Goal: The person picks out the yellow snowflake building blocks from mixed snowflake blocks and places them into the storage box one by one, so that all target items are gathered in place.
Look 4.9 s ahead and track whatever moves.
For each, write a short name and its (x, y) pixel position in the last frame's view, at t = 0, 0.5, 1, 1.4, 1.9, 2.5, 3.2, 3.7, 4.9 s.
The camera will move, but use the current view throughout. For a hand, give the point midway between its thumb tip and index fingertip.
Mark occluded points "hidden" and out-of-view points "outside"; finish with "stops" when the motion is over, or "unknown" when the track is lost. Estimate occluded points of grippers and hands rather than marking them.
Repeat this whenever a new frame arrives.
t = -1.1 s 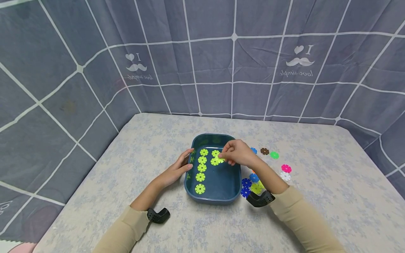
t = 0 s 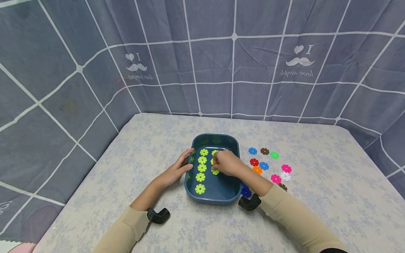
right hand: (211, 170) (212, 168) (214, 167) (214, 168) (214, 167) (216, 163) (227, 160) (239, 164) (259, 180)

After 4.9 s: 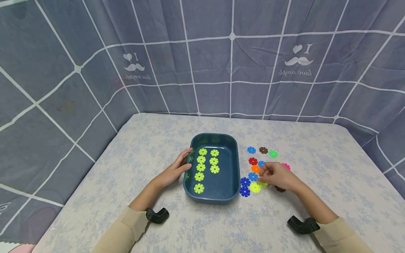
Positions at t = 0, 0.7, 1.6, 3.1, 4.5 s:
yellow snowflake block: (263, 184) (262, 183) (263, 183) (251, 173) (226, 168)
right hand: (257, 180) (259, 184) (258, 182) (248, 173) (223, 168)

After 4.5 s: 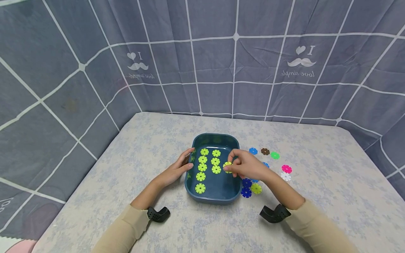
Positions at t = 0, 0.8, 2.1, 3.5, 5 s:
yellow snowflake block: (228, 167) (214, 172) (214, 179) stops
right hand: (225, 168) (209, 173) (210, 181) (209, 176) (242, 172)

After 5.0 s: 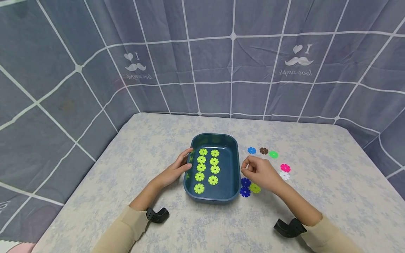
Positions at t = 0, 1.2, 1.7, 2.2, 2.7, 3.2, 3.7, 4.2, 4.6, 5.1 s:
yellow snowflake block: (255, 188) (255, 188) (254, 187) (255, 187) (256, 189) (254, 183) (251, 174) (241, 168) (232, 167) (222, 169)
right hand: (241, 171) (255, 184) (253, 187) (252, 189) (252, 186) (251, 181) (248, 170) (238, 166) (229, 165) (218, 168)

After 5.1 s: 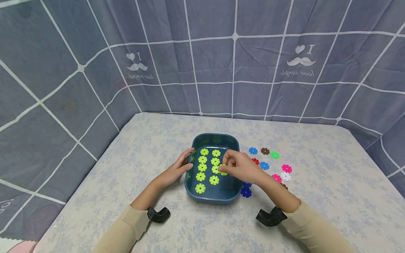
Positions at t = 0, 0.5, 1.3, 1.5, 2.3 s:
yellow snowflake block: (223, 170) (215, 171) (212, 189) stops
right hand: (219, 168) (210, 173) (208, 190) stops

